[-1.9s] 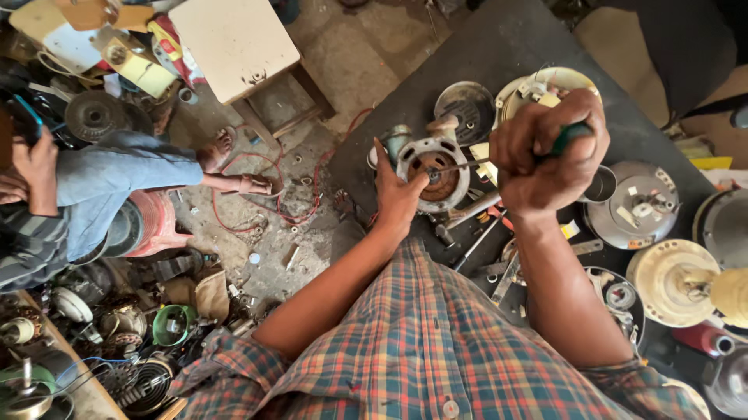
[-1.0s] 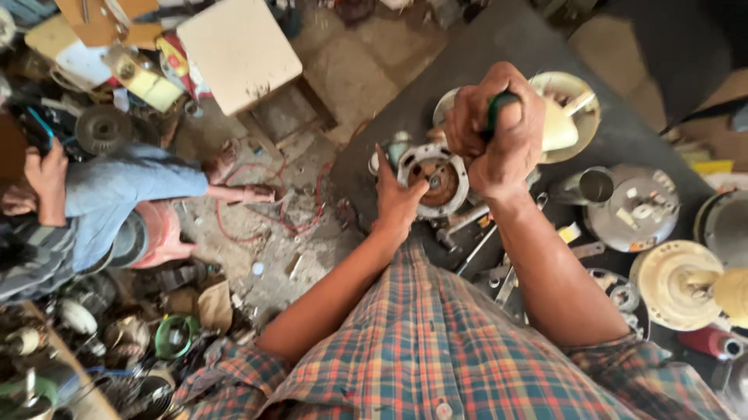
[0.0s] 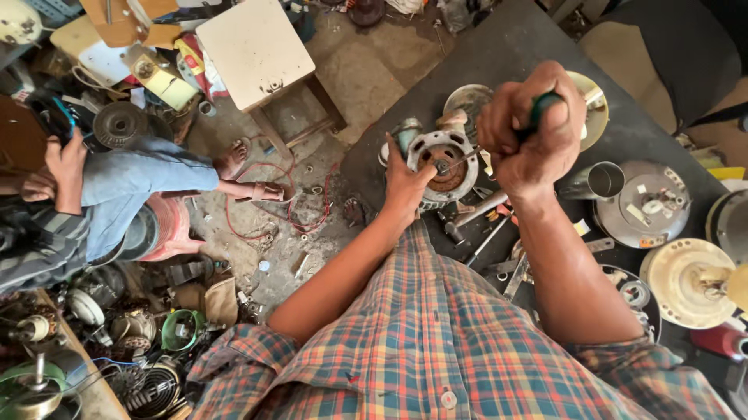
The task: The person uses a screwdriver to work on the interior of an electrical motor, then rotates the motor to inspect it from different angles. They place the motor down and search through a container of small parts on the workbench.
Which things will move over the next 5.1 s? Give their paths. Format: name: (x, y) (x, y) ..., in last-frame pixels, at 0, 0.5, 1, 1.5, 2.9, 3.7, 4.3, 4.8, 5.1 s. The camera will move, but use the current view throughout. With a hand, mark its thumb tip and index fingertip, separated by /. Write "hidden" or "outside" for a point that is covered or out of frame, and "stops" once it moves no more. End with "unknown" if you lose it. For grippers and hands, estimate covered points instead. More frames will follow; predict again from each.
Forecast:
green-handled screwdriver: (512, 133) (520, 136) (526, 133) (524, 137) (516, 122) (499, 112) (478, 118) (501, 126) (471, 133)
right hand: (569, 116)/(524, 124) (594, 116)/(544, 123) (599, 120)/(545, 123) (595, 123)/(546, 126) (575, 106)/(525, 118) (544, 104)/(497, 112) (499, 119)/(467, 123) (542, 124)/(500, 123) (491, 135)/(461, 141)

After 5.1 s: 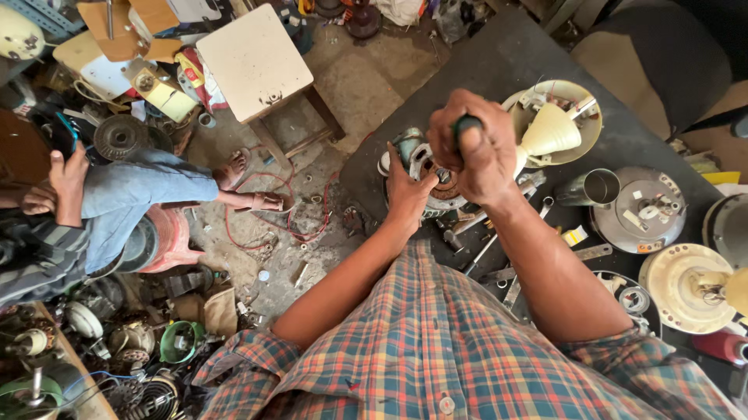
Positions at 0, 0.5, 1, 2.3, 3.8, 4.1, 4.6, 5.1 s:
grey electric pump motor: (435, 177) (441, 162) (439, 163) (439, 166) (438, 170) (436, 169) (439, 169) (440, 163)
green-handled screwdriver: (463, 133) (508, 137) (518, 130) (503, 117) (522, 121) (551, 133) (545, 146) (514, 165)
right hand: (482, 134)/(454, 141) (565, 123)/(523, 123) (588, 113)/(538, 115) (564, 87)/(514, 93) (594, 106)/(537, 116) (664, 97)/(595, 114) (653, 130)/(588, 134) (558, 186)/(513, 180)

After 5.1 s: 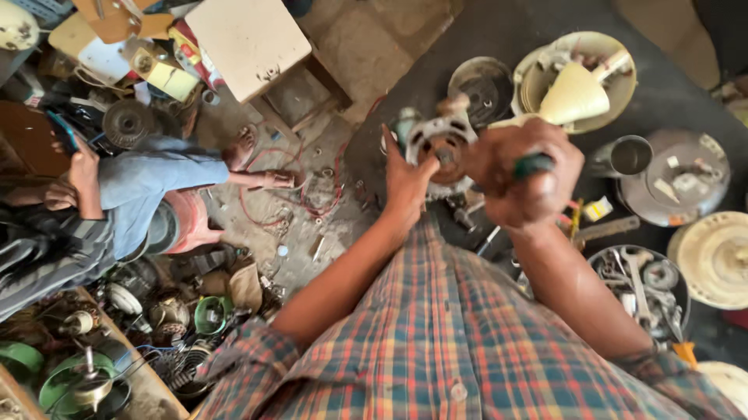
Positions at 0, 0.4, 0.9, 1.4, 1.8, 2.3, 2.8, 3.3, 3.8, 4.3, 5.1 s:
grey electric pump motor: (441, 155) (435, 158) (442, 158) (445, 158) (442, 162) (441, 164) stops
green-handled screwdriver: (508, 165) (500, 142) (490, 123) (492, 113) (507, 115) (508, 99) (501, 101) (528, 130) (529, 146) (544, 158) (579, 161)
left hand: (434, 159)/(379, 124) (432, 158)/(376, 127) (437, 162)/(385, 132) (440, 163)/(385, 127) (437, 164)/(381, 130) (436, 168)/(380, 134) (436, 174)/(378, 136) (433, 174)/(378, 138) (432, 174)/(379, 136) (433, 177)/(379, 140) (426, 170)/(380, 136)
right hand: (553, 188)/(509, 178) (548, 150)/(504, 143) (533, 116)/(492, 115) (525, 118)/(492, 121) (572, 89)/(522, 102) (575, 69)/(527, 89) (577, 82)/(536, 105) (621, 128)/(579, 146) (633, 167)/(577, 170) (656, 178)/(596, 181) (638, 163)/(658, 150)

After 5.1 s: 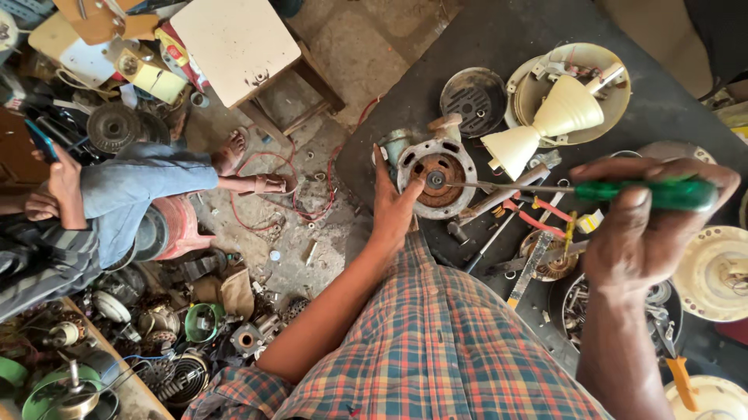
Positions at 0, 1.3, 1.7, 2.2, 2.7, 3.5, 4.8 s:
grey electric pump motor: (435, 177) (437, 168) (435, 168) (435, 166) (435, 170) (434, 185) (413, 179)
green-handled screwdriver: (581, 190) (606, 250) (601, 248) (623, 250) stops
left hand: (422, 181)/(375, 145) (425, 180)/(382, 138) (423, 181)/(381, 138) (408, 169)/(371, 141) (400, 142)/(378, 109) (415, 164)/(442, 123) (420, 222)/(448, 153)
right hand: (642, 198)/(662, 180) (623, 266)/(638, 270) (619, 258)/(632, 257) (510, 220)/(512, 210) (493, 229)/(494, 216) (468, 202)/(475, 196) (472, 217)/(462, 200)

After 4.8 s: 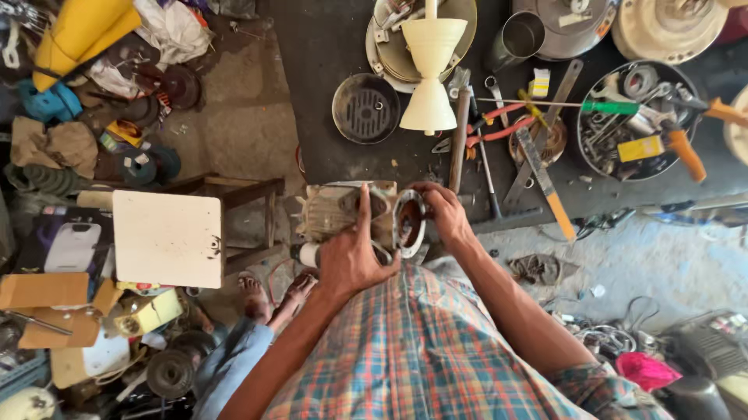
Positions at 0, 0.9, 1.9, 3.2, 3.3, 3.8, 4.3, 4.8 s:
grey electric pump motor: (360, 222) (368, 213) (378, 201) (362, 211) (361, 207) (349, 193) (365, 203) (367, 188)
round brass impeller: (539, 139) (539, 139) (539, 139) (579, 151) (589, 168) (576, 172) (559, 190) (503, 186)
left hand: (397, 251)/(357, 185) (435, 244)/(412, 171) (431, 232)/(406, 166) (423, 238)/(388, 171) (421, 236)/(388, 167) (404, 222)/(368, 158) (422, 222)/(380, 177) (342, 193)/(306, 167)
right hand: (432, 194)/(412, 188) (482, 220)/(474, 202) (542, 135)/(540, 107) (566, 172)/(574, 126) (584, 175)/(575, 139) (597, 153)/(560, 148) (582, 176)/(539, 151) (520, 187)/(494, 150)

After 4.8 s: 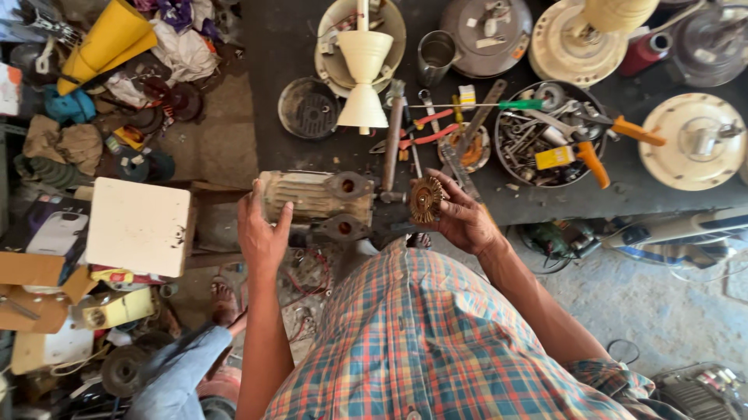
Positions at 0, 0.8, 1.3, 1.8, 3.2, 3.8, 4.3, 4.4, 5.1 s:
grey electric pump motor: (316, 203) (328, 208) (323, 210) (324, 207) (325, 208) (327, 206) stops
round brass impeller: (425, 201) (411, 205) (402, 208) (394, 210) (389, 213) (388, 211) (390, 211) (390, 208) (395, 204)
left hand: (289, 206)/(257, 180) (279, 190)/(267, 180) (263, 181)/(270, 185) (263, 180)/(274, 185) (260, 202)/(264, 178) (261, 198)/(267, 174) (264, 200)/(264, 169) (265, 205)/(264, 171) (270, 195)/(262, 178)
right hand: (444, 203)/(429, 172) (420, 212)/(424, 186) (400, 219)/(407, 190) (401, 222)/(401, 193) (398, 202)/(402, 211) (398, 215)/(397, 234) (398, 189)/(399, 201) (397, 188)/(399, 196) (400, 202)/(398, 189)

